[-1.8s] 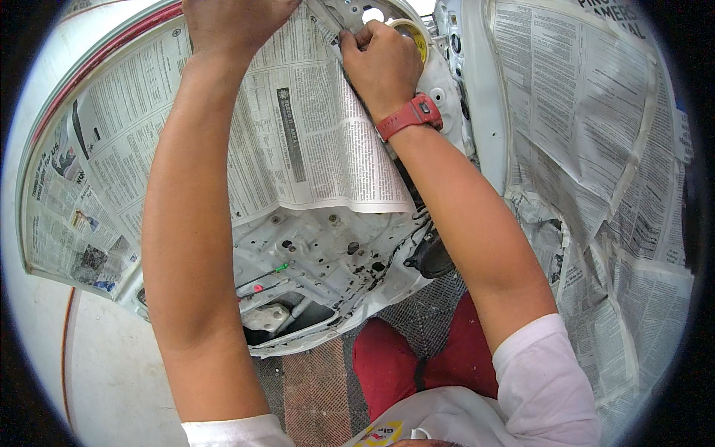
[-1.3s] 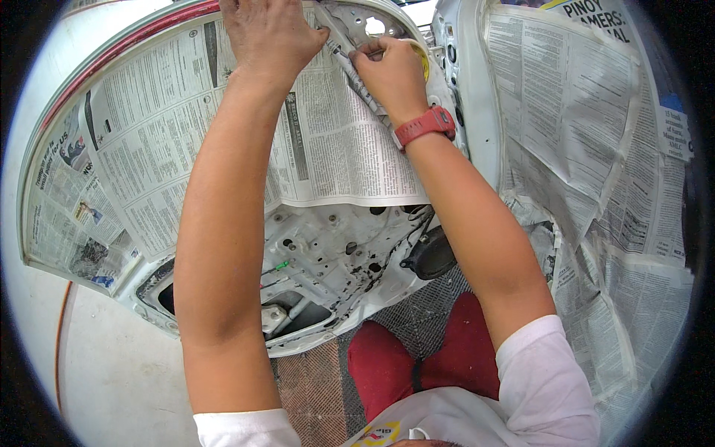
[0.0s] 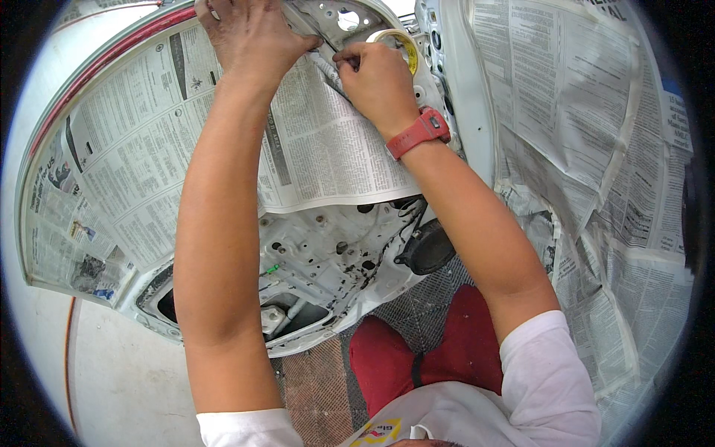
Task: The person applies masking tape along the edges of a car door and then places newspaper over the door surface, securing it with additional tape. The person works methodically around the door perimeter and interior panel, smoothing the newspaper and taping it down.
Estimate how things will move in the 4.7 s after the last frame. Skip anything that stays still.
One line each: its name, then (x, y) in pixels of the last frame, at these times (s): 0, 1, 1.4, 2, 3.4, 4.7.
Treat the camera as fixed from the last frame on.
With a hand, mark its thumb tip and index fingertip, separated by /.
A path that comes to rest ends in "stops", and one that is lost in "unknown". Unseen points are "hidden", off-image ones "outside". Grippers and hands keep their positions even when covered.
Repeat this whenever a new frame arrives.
masking tape roll with yellow core: (400, 49) (395, 38) (393, 30) (401, 27) (393, 46) (354, 62)
newspaper sheet: (293, 121) (290, 118) (286, 117) (290, 122) (214, 118) (210, 142)
left hand: (307, 37)/outside (308, 36)/outside (312, 39)/outside (315, 34)/outside (191, 160)/(193, 144) (198, 189)/(203, 179)
right hand: (343, 62)/(337, 61) (353, 72)/(351, 62) (361, 66)/(345, 61) (360, 60)/(349, 57) (315, 44)/(334, 31) (342, 151)/(302, 112)

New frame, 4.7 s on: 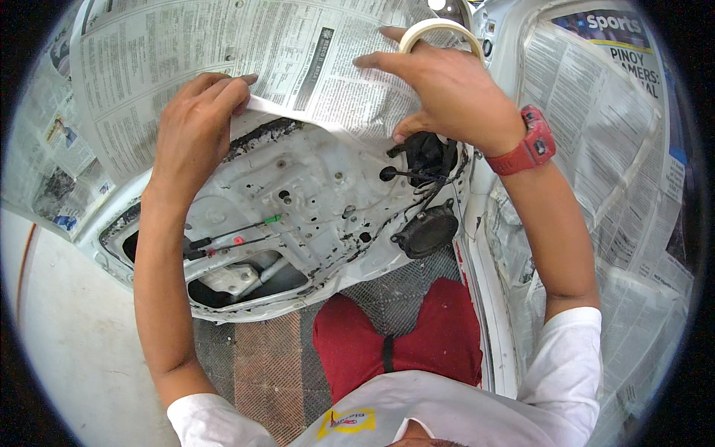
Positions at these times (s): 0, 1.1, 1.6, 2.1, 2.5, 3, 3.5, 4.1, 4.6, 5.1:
masking tape roll with yellow core: (441, 36) (447, 6) (436, 51) (425, 15) (431, 40) (440, 14) (472, 39) (442, 25) (446, 53) (364, 96)
newspaper sheet: (263, 56) (240, 27) (226, 37) (232, 26) (218, 35) (207, 36) (214, 40) (207, 46) (215, 52) (221, 41)
left hand: (223, 105)/(235, 95) (255, 54)/(229, 58) (234, 82)/(252, 69) (239, 64)/(253, 54) (264, 86)/(262, 76) (298, 57)/(305, 41) (309, 56)/(338, 44) (299, 68)/(332, 49) (327, 88)/(332, 59) (342, 101)/(330, 77)
right hand: (395, 111)/(373, 60) (380, 17)/(379, 1) (368, 72)/(366, 36) (361, 38)/(363, 28) (384, 62)/(367, 45) (399, 39)/(383, 28) (420, 60)/(401, 34) (390, 42)/(382, 34) (408, 86)/(401, 48) (348, 121)/(364, 67)

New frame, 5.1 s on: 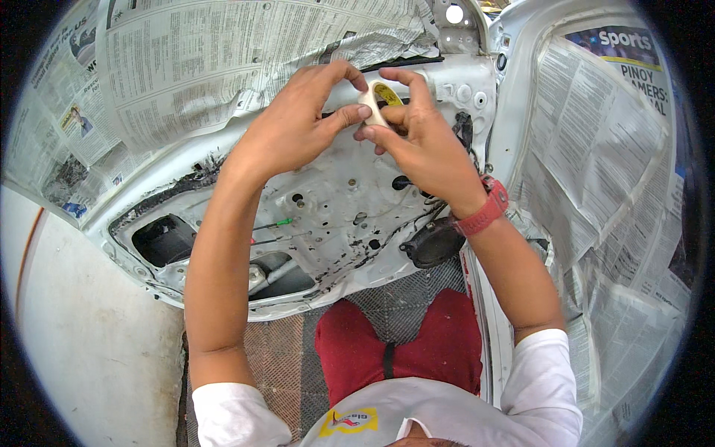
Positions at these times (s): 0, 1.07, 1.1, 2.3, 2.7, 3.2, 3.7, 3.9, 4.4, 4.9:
masking tape roll with yellow core: (382, 106) hidden hidden hidden hidden (497, 51) (497, 50) (479, 36) (480, 39) (484, 43)
left hand: (361, 110)/(349, 85) (329, 73)/(329, 64) (331, 72)/(333, 62) (409, 98)/(412, 60) (405, 95)/(419, 58) (414, 96)/(429, 57) (421, 92)/(435, 57) (420, 91)/(433, 56) (423, 88)/(434, 58) (407, 31)/(427, 27)
right hand: (365, 130)/(383, 77) (416, 49)/(428, 49) (417, 48)/(429, 47) (466, 57)/(472, 54) (510, 42)/(504, 50) (435, 53)/(449, 46) (446, 51)/(446, 44) (437, 43)/(434, 35) (442, 56)/(436, 47) (443, 61)/(436, 48)

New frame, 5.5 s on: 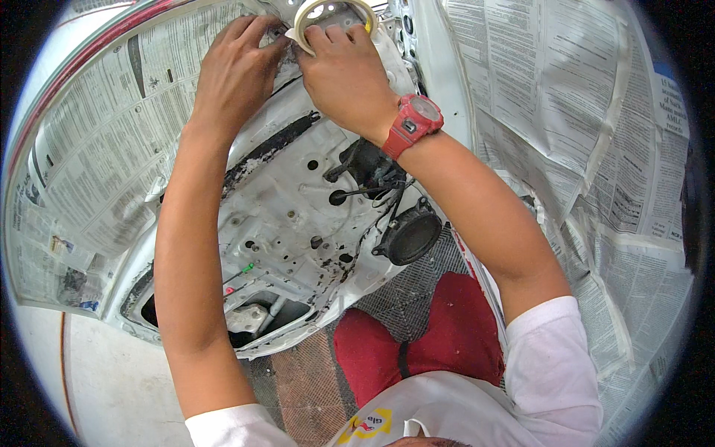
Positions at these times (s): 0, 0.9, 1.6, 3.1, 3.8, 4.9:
masking tape roll with yellow core: (333, 18) (331, 85) (366, 125) (363, 9) (467, 188) (259, 71)
left hand: (269, 50)/(285, 37) (300, 85)/(298, 60) (265, 56)/(257, 56) (278, 24)/(260, 17) (306, 77)/(308, 56) (166, 184)/(154, 179)
right hand: (310, 69)/(310, 60) (329, 101)/(329, 59) (338, 157)/(339, 133) (305, 45)/(319, 38) (420, 202)/(422, 196) (235, 133)/(232, 124)

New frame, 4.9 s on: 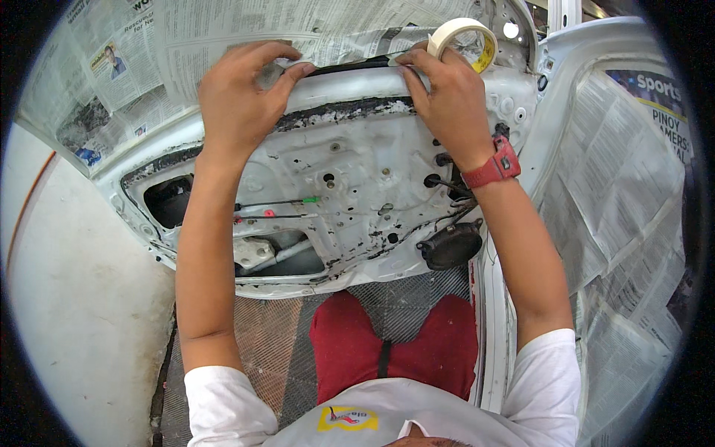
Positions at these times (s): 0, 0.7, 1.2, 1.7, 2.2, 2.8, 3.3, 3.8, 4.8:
masking tape roll with yellow core: (463, 44) (416, 20) (417, 40) (322, 107) hidden hidden hidden hidden (483, 65)
left hand: (304, 66)/(294, 54) (292, 72)/(311, 63) (290, 101)/(298, 68) (302, 103)/(295, 90) (287, 68)/(278, 71) (283, 74)/(291, 66) (351, 96)/(355, 56) (375, 95)/(374, 56) (391, 98)/(396, 58)
right hand: (402, 71)/(405, 63) (381, 61)/(370, 52) (370, 91)/(355, 61) (307, 130)/(308, 86) (393, 40)/(409, 38) (389, 35)/(393, 38) (377, 37)/(382, 36) (451, 41)/(452, 39) (484, 51)/(483, 63)

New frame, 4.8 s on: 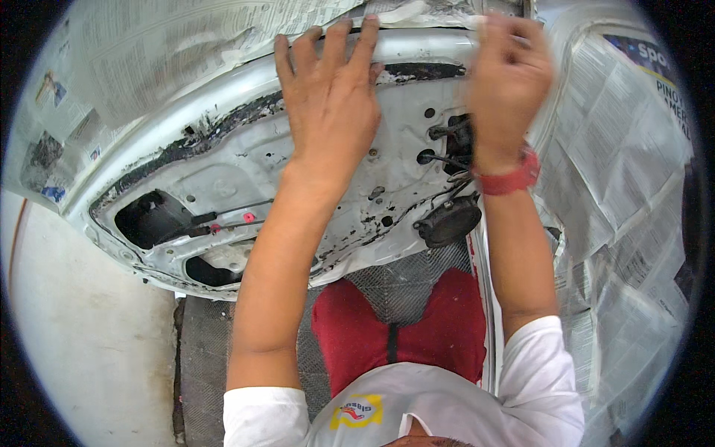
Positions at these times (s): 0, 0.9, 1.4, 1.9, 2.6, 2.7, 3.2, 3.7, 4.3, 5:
masking tape roll with yellow core: (483, 25) (437, 274) (437, 274) (402, 235) hidden hidden hidden hidden hidden hidden
left hand: (372, 68)/(374, 21) (413, 78)/(412, 28) (254, 101)/(243, 52) (385, 240)/(375, 211) (216, 79)/(209, 82) (214, 77)/(206, 78) (244, 71)/(223, 69) (279, 49)/(267, 44) (280, 50)/(269, 41) (375, 30)/(371, 21)
right hand: (484, 9)/(482, 22) (439, 278)/(434, 269) (439, 276)/(435, 264) (404, 264)/(402, 189) (344, 43)/(367, 36) (329, 40)/(351, 33) (335, 31)/(344, 31) (310, 37)/(317, 27) (428, 39)/(441, 38) (428, 27)/(434, 31)

